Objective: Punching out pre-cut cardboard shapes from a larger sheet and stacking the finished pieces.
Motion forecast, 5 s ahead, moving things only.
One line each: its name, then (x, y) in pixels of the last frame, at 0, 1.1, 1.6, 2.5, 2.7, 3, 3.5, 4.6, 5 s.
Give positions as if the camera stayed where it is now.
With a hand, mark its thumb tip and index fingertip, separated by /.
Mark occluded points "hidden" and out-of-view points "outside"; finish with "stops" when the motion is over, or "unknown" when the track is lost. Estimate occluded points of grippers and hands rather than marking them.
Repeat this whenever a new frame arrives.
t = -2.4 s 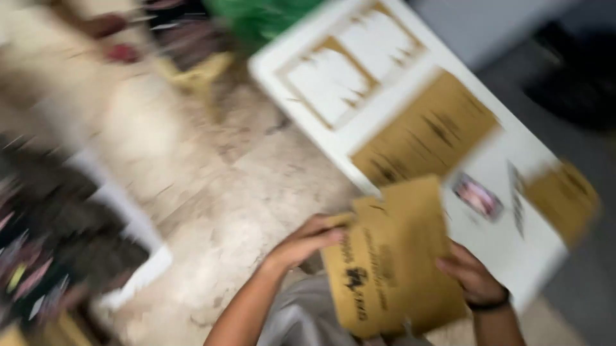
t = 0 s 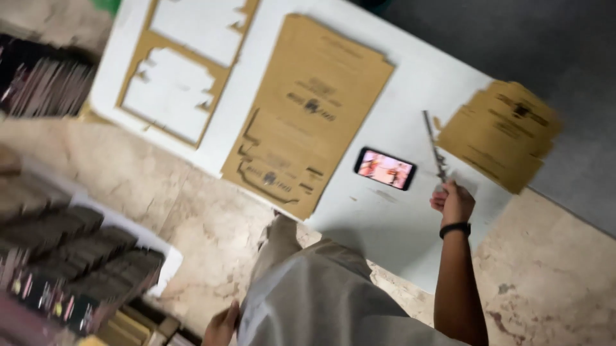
batch of die-cut brown cardboard sheets: (308, 115) (306, 118) (310, 117) (283, 118) (282, 112) (245, 109) (194, 98) (304, 123) (299, 122)
left hand: (241, 312)/(245, 319) (221, 175)/(232, 153) (229, 175)/(240, 152) (211, 189)/(226, 139) (176, 183)/(180, 120) (177, 190)/(184, 154) (146, 185)/(152, 145) (242, 147)/(241, 151) (237, 135)/(237, 125)
right hand: (448, 179)/(441, 184) (309, 178)/(319, 167) (317, 179)/(321, 169) (261, 191)/(267, 186) (267, 158)/(276, 165) (134, 108)/(157, 103) outside (312, 103)/(318, 98) (265, 142)/(265, 148)

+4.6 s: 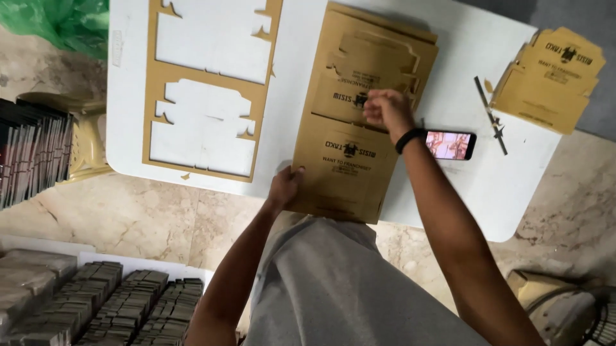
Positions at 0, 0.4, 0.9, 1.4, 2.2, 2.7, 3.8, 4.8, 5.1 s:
left hand: (306, 168)/(296, 169) (309, 161)/(294, 147) (318, 140)/(307, 145) (309, 142)/(297, 151) (315, 137)/(297, 149) (316, 144)/(296, 147) (301, 168)/(299, 160) (304, 180)/(291, 164) (300, 180)/(285, 161)
right hand: (373, 102)/(372, 95) (329, 156)/(327, 162) (326, 146)/(326, 160) (324, 140)/(329, 156) (328, 152)/(327, 159) (331, 148)/(336, 158) (309, 160)/(315, 177) (310, 190)/(323, 197) (312, 192)/(320, 199)

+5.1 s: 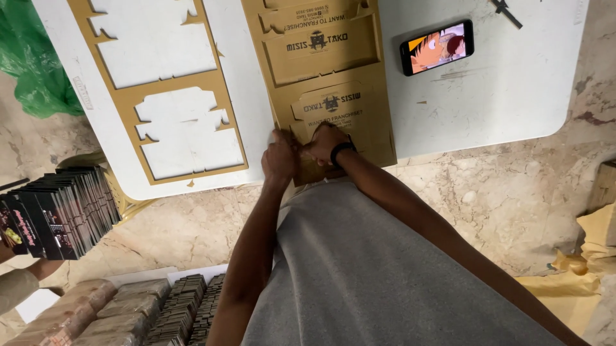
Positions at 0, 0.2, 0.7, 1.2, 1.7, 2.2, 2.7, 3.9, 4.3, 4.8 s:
batch of die-cut brown cardboard sheets: (323, 81) (323, 81) (326, 78) (325, 78) (325, 78) (323, 78) (322, 81) (326, 77) (325, 77) (305, 78)
left hand: (295, 149)/(274, 136) (297, 149)/(282, 146) (300, 150)/(286, 154) (304, 168)/(293, 170) (294, 134)/(302, 143) (300, 137)/(295, 142) (302, 137)/(283, 130) (297, 129)/(289, 122) (293, 165)/(281, 167) (243, 160)/(257, 162)
right hand: (302, 156)/(313, 160) (299, 157)/(311, 161) (305, 149)/(312, 155) (298, 147)/(313, 156) (285, 129)/(305, 147) (290, 129)/(305, 143) (312, 157)/(317, 161) (296, 114)/(305, 122) (308, 115)/(309, 134) (294, 170)/(309, 174)

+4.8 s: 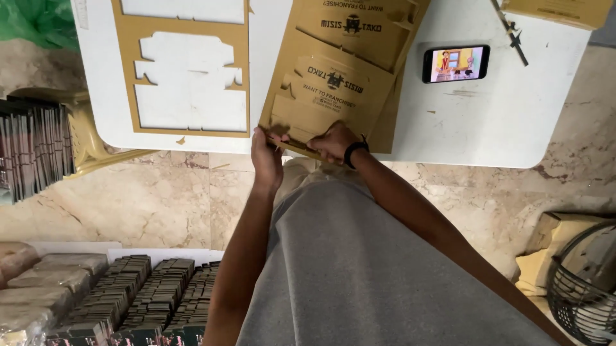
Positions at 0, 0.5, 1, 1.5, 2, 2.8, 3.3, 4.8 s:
left hand: (259, 122)/(272, 129) (272, 133)/(293, 148) (271, 129)/(261, 123) (323, 133)/(312, 105) (328, 147)/(322, 131) (364, 143)/(380, 89) (378, 96)/(354, 47) (387, 89)/(344, 41)
right hand: (306, 146)/(320, 153) (311, 144)/(321, 153) (367, 150)/(366, 158) (373, 157)/(364, 167) (371, 157)/(362, 170) (382, 160)/(381, 172) (379, 97)/(395, 103) (383, 83)/(393, 89)

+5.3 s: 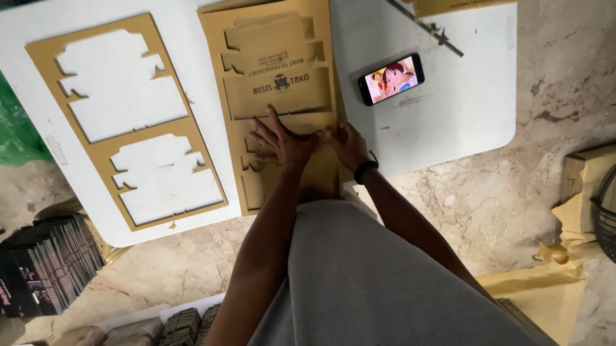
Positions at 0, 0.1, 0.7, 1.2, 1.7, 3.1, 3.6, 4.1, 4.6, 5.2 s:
left hand: (321, 133)/(267, 110) (320, 133)/(267, 109) (332, 146)/(280, 116) (334, 145)/(282, 116) (331, 143)/(281, 116) (321, 159)/(293, 122) (319, 159)/(291, 124) (320, 165)/(310, 133) stops
right hand: (326, 136)/(337, 141) (335, 143)/(341, 140) (336, 153)/(335, 150) (331, 156)/(339, 159) (328, 159)/(341, 161) (332, 150)/(326, 168) (331, 149)/(328, 158) (327, 133)/(341, 136) (326, 131)/(318, 149) (327, 131)/(327, 137)

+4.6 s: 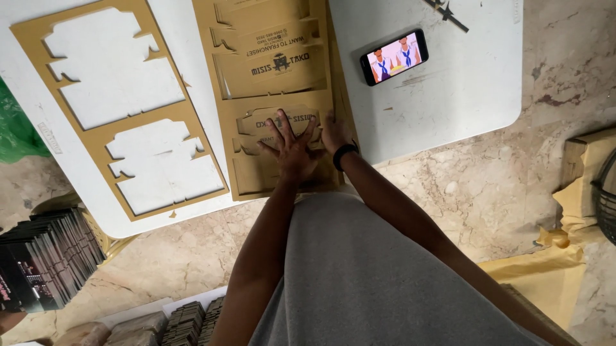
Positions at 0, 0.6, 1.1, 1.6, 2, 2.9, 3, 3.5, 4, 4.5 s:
batch of die-cut brown cardboard sheets: (279, 99) (278, 101) (281, 96) (273, 93) (274, 100) (273, 118) (282, 129) (293, 237) (310, 272) (253, 280)
left hand: (323, 152)/(314, 116) (322, 151)/(313, 115) (320, 151)/(311, 118) (254, 121)/(244, 95) (246, 140)/(225, 108) (234, 147)/(224, 120) (234, 162)/(226, 130) (256, 284)/(260, 269) (279, 323)/(241, 302) (212, 332)/(170, 318)
right hand: (328, 113)/(319, 132) (329, 113)/(329, 120) (331, 104)/(333, 117) (317, 103)/(314, 122) (325, 101)/(324, 122) (351, 130)/(345, 142) (360, 141)/(356, 156) (341, 211)/(353, 169) (364, 247)/(363, 222) (319, 250)/(317, 230)

